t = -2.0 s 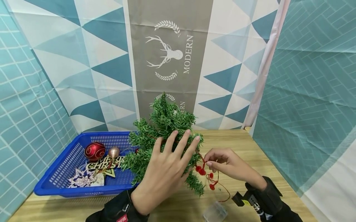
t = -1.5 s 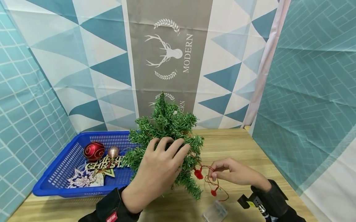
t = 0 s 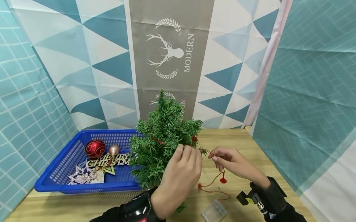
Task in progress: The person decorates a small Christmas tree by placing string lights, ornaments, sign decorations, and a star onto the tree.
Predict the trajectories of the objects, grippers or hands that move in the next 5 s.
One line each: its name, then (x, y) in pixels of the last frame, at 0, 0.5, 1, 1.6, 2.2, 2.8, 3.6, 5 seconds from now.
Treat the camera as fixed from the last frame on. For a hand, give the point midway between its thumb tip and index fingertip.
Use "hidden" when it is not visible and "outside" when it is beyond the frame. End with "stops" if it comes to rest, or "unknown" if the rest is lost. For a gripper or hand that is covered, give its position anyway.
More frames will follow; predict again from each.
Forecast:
small green Christmas tree: (166, 142) (172, 139) (172, 138) (171, 138) (166, 131) (170, 130) stops
red pom-pom string lights with battery box: (211, 157) (204, 163) (197, 152) (191, 148) (201, 142) (200, 154) (194, 138) (188, 149)
left hand: (194, 155) (187, 161) (172, 160) (171, 163) (191, 134) (182, 136) (170, 137) (169, 141)
right hand: (209, 160) (216, 174) (207, 147) (189, 123) (200, 127) (204, 149) (215, 139) (202, 145)

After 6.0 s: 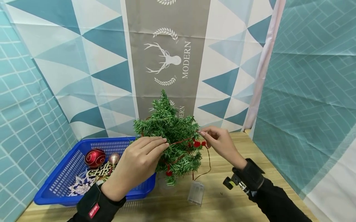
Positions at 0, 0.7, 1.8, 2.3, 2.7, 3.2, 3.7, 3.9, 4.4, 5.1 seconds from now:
small green Christmas tree: (168, 137) (164, 136) (167, 139) (174, 142) (176, 143) (172, 142) (174, 146) (174, 146) (172, 147) (171, 146)
red pom-pom string lights with battery box: (186, 144) (168, 138) (188, 151) (189, 146) (191, 145) (173, 144) (189, 161) (188, 159) (187, 153) (185, 150)
left hand: (162, 148) (195, 144) (176, 156) (165, 157) (167, 158) (196, 155) (178, 165) (172, 166) (170, 166) (167, 164)
right hand: (202, 136) (198, 158) (211, 174) (209, 135) (205, 143) (204, 163) (217, 164) (217, 152) (206, 127) (214, 131)

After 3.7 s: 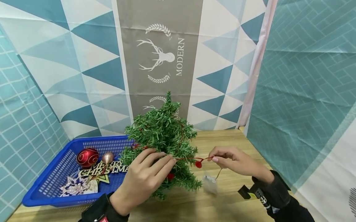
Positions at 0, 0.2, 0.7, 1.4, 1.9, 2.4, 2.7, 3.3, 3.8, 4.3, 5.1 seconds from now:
small green Christmas tree: (165, 145) (164, 144) (162, 145) (162, 145) (160, 138) (162, 143) (162, 148) (162, 151) (160, 152) (160, 152) (156, 141)
red pom-pom string lights with battery box: (181, 159) (179, 158) (178, 152) (176, 148) (185, 141) (185, 157) (178, 161) (175, 151) (174, 151) (169, 153) (169, 132)
left hand: (168, 164) (163, 165) (160, 165) (159, 163) (183, 155) (173, 161) (162, 167) (156, 169) (156, 171) (142, 173) (175, 150)
right hand: (209, 162) (208, 150) (198, 125) (206, 129) (200, 149) (213, 165) (216, 164) (190, 115) (174, 108) (180, 122) (181, 131)

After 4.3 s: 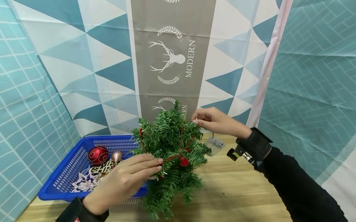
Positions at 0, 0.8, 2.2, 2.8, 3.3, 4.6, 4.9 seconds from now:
small green Christmas tree: (171, 154) (167, 142) (171, 147) (170, 149) (169, 147) (175, 148) (175, 148)
red pom-pom string lights with battery box: (179, 155) (180, 134) (187, 142) (187, 137) (186, 137) (183, 135) (184, 139)
left hand: (153, 174) (185, 152) (163, 147) (154, 142) (169, 149) (167, 125) (164, 127)
right hand: (191, 124) (191, 133) (194, 173) (207, 144) (206, 143) (216, 118) (214, 108)

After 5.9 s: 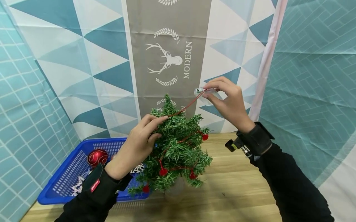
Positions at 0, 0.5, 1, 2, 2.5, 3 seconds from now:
left hand: (159, 127) (170, 139) (166, 155) (156, 152) unknown
right hand: (202, 93) (208, 110) (207, 118) (201, 138) (220, 153) (174, 218)

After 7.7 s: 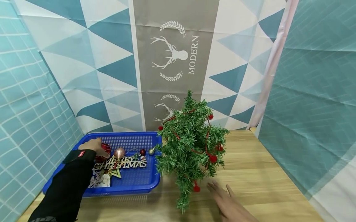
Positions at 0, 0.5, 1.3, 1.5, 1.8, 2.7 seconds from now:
large red bauble with gold swirls: (103, 151) (102, 142) (169, 214) (169, 214) (178, 219) (205, 219)
left hand: (97, 150) (97, 141) (151, 211) (151, 213) (164, 218) (198, 210)
right hand: (212, 199) (212, 202) (188, 215) (194, 214) (200, 214) (202, 211)

